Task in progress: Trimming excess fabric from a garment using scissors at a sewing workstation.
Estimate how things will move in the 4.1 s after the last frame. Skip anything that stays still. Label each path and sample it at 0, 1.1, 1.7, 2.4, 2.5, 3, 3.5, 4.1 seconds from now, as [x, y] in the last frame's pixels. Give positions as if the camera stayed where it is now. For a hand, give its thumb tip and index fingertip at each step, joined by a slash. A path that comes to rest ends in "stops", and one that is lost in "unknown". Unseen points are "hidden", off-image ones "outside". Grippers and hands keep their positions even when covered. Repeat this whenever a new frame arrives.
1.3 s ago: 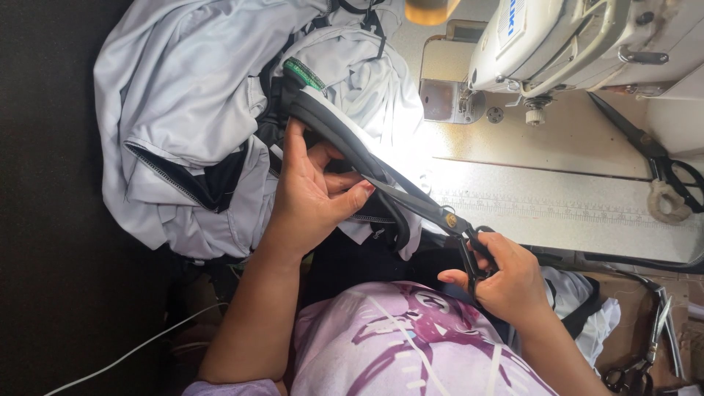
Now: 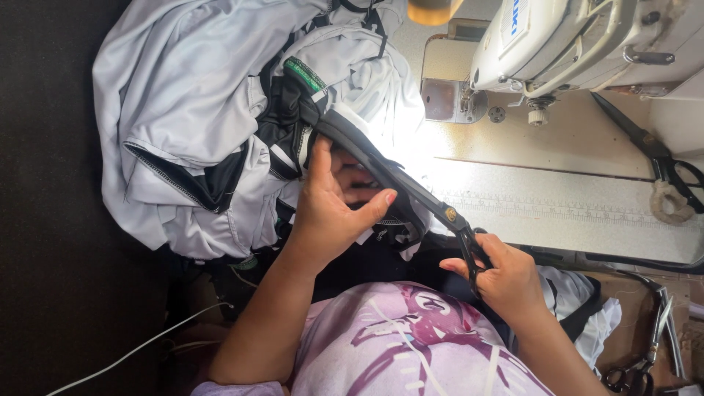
black tailor's scissors with gold pivot: [444, 212] [445, 225] [444, 233] [441, 228] [441, 229] [445, 227] [447, 225] [456, 234]
white garment with black trim: [350, 125] [354, 132] [358, 133] [356, 133] [356, 132] [358, 137] [360, 143] [358, 147]
left hand: [391, 194]/[352, 136] [401, 221]/[349, 145] [377, 193]/[343, 139] [390, 205]/[343, 134] [391, 204]/[346, 138] [398, 213]/[351, 153] [416, 224]/[378, 162] [324, 152]/[328, 164]
right hand: [444, 266]/[477, 264] [443, 279]/[482, 275] [440, 285]/[479, 287] [438, 286]/[466, 265] [438, 286]/[469, 272] [442, 287]/[474, 271] [444, 284]/[474, 263] [459, 285]/[507, 287]

